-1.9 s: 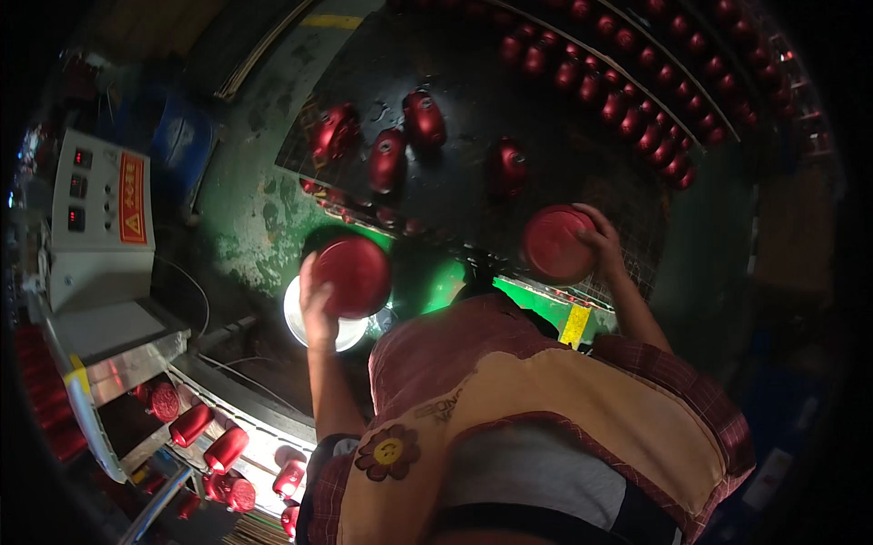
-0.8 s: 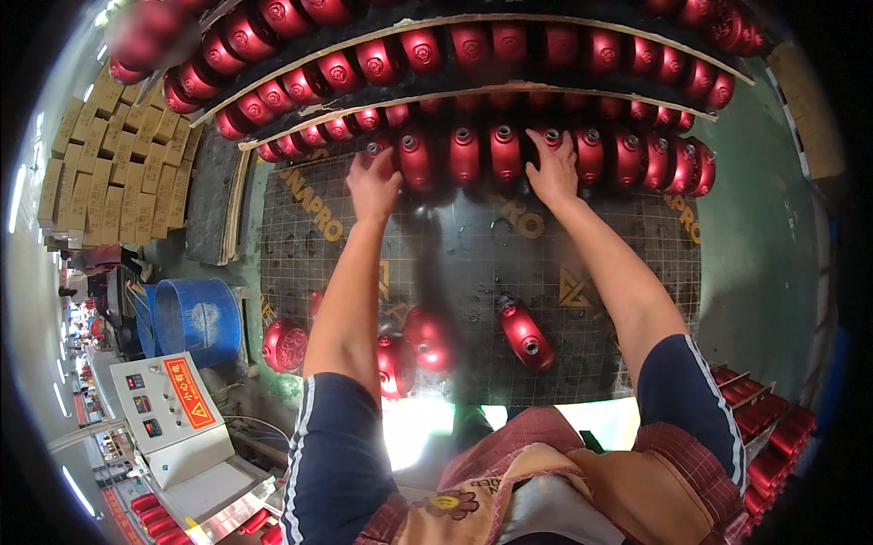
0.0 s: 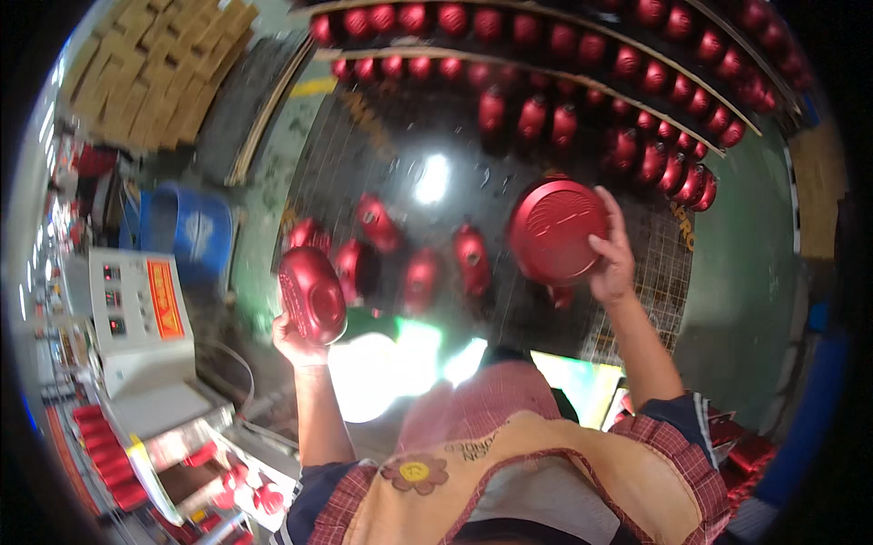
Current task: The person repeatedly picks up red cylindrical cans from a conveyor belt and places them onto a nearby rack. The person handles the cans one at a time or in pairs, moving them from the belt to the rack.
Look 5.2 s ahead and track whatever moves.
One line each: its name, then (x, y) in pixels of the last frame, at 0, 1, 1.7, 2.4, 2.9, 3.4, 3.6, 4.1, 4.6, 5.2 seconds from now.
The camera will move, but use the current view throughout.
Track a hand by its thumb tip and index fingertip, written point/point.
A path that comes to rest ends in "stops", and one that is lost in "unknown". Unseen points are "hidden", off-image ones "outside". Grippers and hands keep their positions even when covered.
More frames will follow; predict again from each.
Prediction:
red round flat can: (312, 293) (293, 433) (493, 334) (533, 306) (544, 323) stops
red round flat can: (558, 232) (294, 400) (651, 294) hidden hidden (641, 305) stops
red round flat can: (491, 112) (491, 112) (491, 112) (491, 112) (498, 108) (424, 194) (356, 326) (319, 433) (326, 448) (389, 540)
red round flat can: (563, 124) (563, 124) (563, 124) (563, 124) (578, 130) (638, 169) (564, 274) (340, 394) (322, 408) (375, 448)
left hand: (284, 316)/(284, 278) (294, 433)/(293, 415) (496, 354)/(497, 325) (525, 309)/(524, 289) (514, 126)/(512, 99) (411, 199)/(384, 162) (327, 346)/(316, 307) (313, 440)/(317, 417) (319, 452)/(317, 444) outside
right hand: (594, 241)/(596, 189) (295, 394)/(284, 391) (657, 305)/(674, 285) (642, 275)/(652, 251) (561, 144)/(564, 116) (653, 188)/(650, 149) (596, 255)/(580, 216) (339, 381)/(321, 387) (321, 397)/(310, 416) (364, 450)/(346, 435)

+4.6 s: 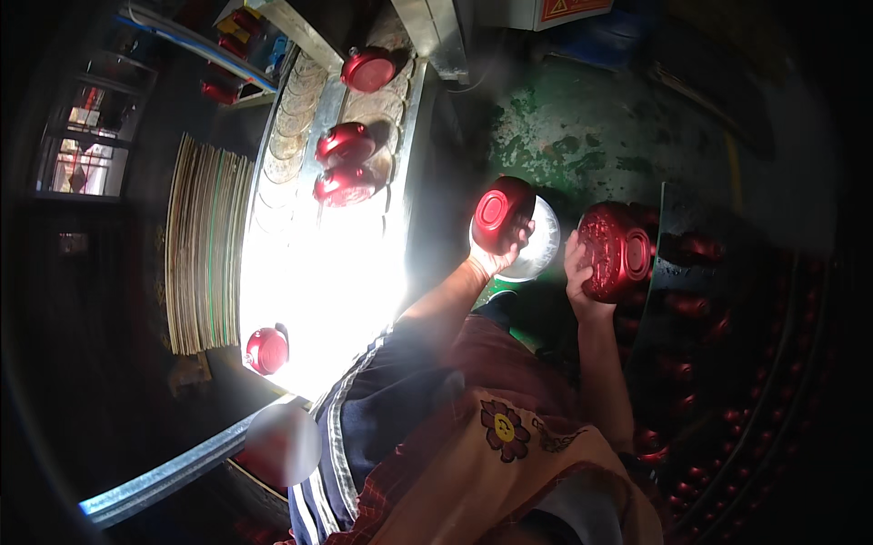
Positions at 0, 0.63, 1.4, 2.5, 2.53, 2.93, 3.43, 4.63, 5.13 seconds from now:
red round flat can: (502, 215) (352, 300) (355, 210) (366, 113) (366, 113) (366, 113) hidden hidden hidden
red round flat can: (614, 252) (526, 288) (380, 172) (382, 73) (382, 73) (382, 73) hidden hidden hidden
red round flat can: (679, 451) (679, 451) (679, 451) (679, 451) (679, 451) (679, 451) (679, 451) (601, 399) (504, 243)
red round flat can: (665, 471) (665, 471) (665, 471) (665, 471) (665, 471) (665, 471) (665, 471) (602, 493) (581, 273)
left hand: (490, 203)/(521, 211) (348, 307)/(329, 275) (362, 243)/(366, 230) (447, 214)/(454, 208) (457, 220)/(465, 214) (563, 334)/(570, 335) (658, 459)/(668, 459) (592, 425)/(613, 400) (480, 246)/(513, 250)
right hand: (625, 252)/(592, 228) (549, 291)/(555, 261) (375, 193)/(356, 179) (557, 242)/(565, 228) (564, 253)/(573, 241) (577, 445)/(590, 441) (600, 528)/(609, 536) (606, 517)/(623, 506) (591, 305)/(571, 285)

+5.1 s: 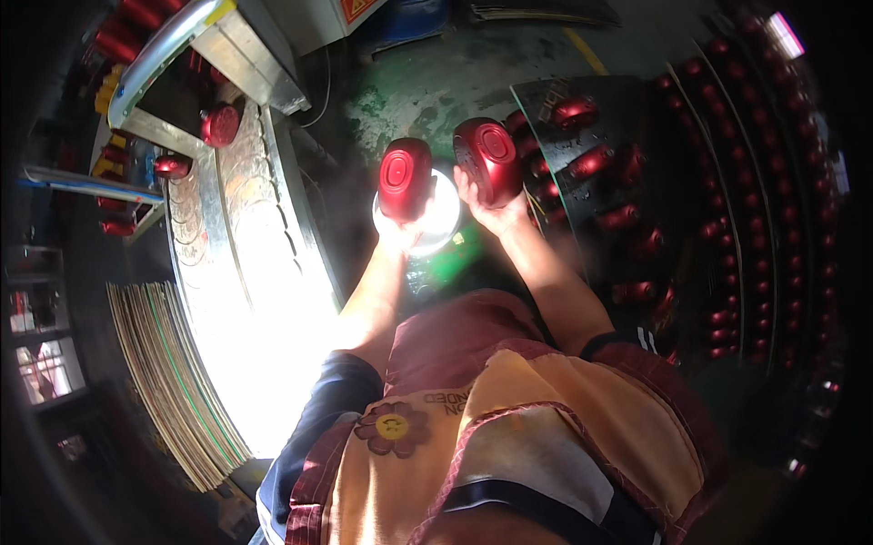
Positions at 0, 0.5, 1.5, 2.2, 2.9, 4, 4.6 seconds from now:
red round flat can: (405, 178) (375, 171) (236, 177) hidden hidden hidden hidden
red round flat can: (487, 161) (451, 145) (232, 156) hidden hidden hidden hidden
red round flat can: (699, 218) (699, 218) (699, 218) (699, 218) (699, 218) (582, 114) (409, 86)
red round flat can: (713, 355) (713, 355) (713, 355) (713, 355) (713, 355) (702, 306) (597, 128)
left hand: (381, 180)/(412, 169) (358, 171)/(389, 152) (248, 181)/(246, 169) (400, 69)/(404, 61) (656, 130)/(666, 124) (560, 104)/(539, 85) (387, 81)/(401, 76)
right hand: (505, 158)/(474, 152) (460, 134)/(425, 141) (239, 163)/(224, 157) (625, 261)/(635, 252) (652, 320)/(662, 313) (712, 305)/(721, 307) (623, 139)/(613, 124)

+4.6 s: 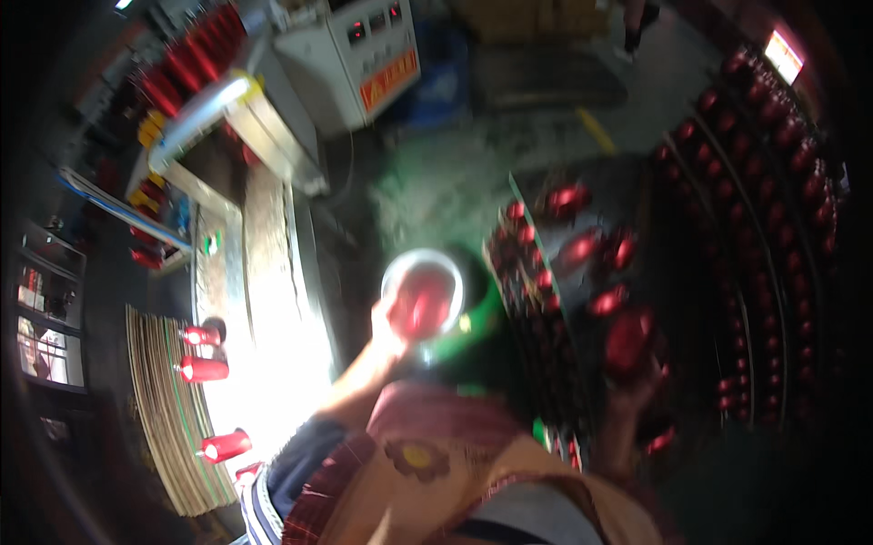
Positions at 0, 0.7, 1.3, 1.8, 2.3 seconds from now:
red round flat can: (420, 301) (376, 254) (251, 299) (269, 262) (269, 224)
red round flat can: (630, 343) (439, 231) (283, 238) (275, 232) (269, 201)
left hand: (394, 288)/(413, 269) (369, 259)/(394, 245) (270, 312)/(261, 291) (290, 268)/(295, 256) (280, 245)/(282, 232)
right hand: (656, 358)/(650, 329) (451, 225)/(424, 230) (293, 233)/(284, 220) (287, 235)/(270, 226) (282, 215)/(270, 202)

